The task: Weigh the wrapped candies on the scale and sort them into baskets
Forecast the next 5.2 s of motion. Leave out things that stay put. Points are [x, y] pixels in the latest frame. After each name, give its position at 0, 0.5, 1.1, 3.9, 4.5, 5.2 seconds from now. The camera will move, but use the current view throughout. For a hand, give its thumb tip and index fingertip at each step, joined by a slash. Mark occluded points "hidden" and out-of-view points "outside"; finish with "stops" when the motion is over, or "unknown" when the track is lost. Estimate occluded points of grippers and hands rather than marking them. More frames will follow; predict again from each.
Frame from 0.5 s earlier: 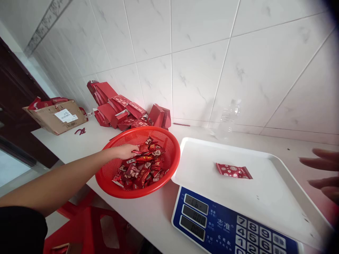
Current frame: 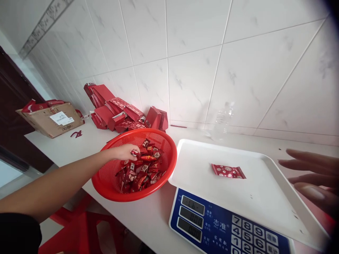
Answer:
pair of red candies with white labels: [135, 153] [184, 147] [253, 181] stops
handful of red wrapped candies: hidden hidden hidden [158, 141] [208, 149] [222, 165]
red snack packet with white ends: hidden hidden hidden [154, 152] [208, 175] [208, 175]
left hand: [140, 160]/[140, 156] [190, 144]/[187, 146] [239, 192]/[227, 156] [160, 142]/[159, 139] [204, 154]/[203, 152] [204, 154]/[209, 149]

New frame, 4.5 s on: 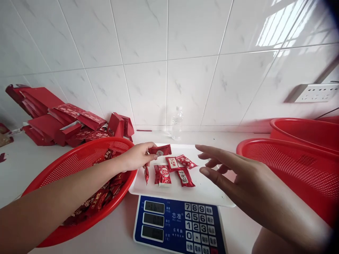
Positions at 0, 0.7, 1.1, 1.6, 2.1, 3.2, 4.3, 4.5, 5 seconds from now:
handful of red wrapped candies: [158, 152] [176, 167] stops
red snack packet with white ends: [164, 175] [164, 175] [164, 175] [167, 176] [166, 165] [177, 169] [170, 175] stops
left hand: [159, 157]/[159, 155] [159, 156]/[164, 151] [154, 171]/[163, 162] [170, 176]/[167, 165] [165, 168]/[166, 171] [182, 174]/[184, 170] [166, 160]/[167, 152] [135, 144]/[138, 143] [107, 171]/[108, 172]
right hand: [201, 163]/[195, 148] [202, 166]/[195, 149] [201, 165]/[194, 149] [201, 166]/[193, 149] [199, 166]/[189, 149] [182, 179]/[183, 189] [191, 167]/[185, 158] [193, 164]/[190, 153] [191, 167]/[186, 154]

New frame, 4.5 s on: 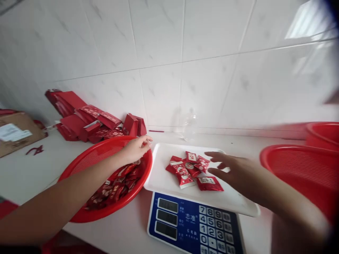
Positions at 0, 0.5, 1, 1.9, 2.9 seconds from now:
left hand: [150, 143]/[152, 142] [123, 167]/[123, 168] [120, 181]/[124, 177] [131, 168]/[129, 171] [118, 181]/[123, 174]
right hand: [208, 166]/[204, 155] [206, 169]/[201, 155] [205, 168]/[199, 157] [204, 169]/[197, 157] [204, 171]/[196, 156]

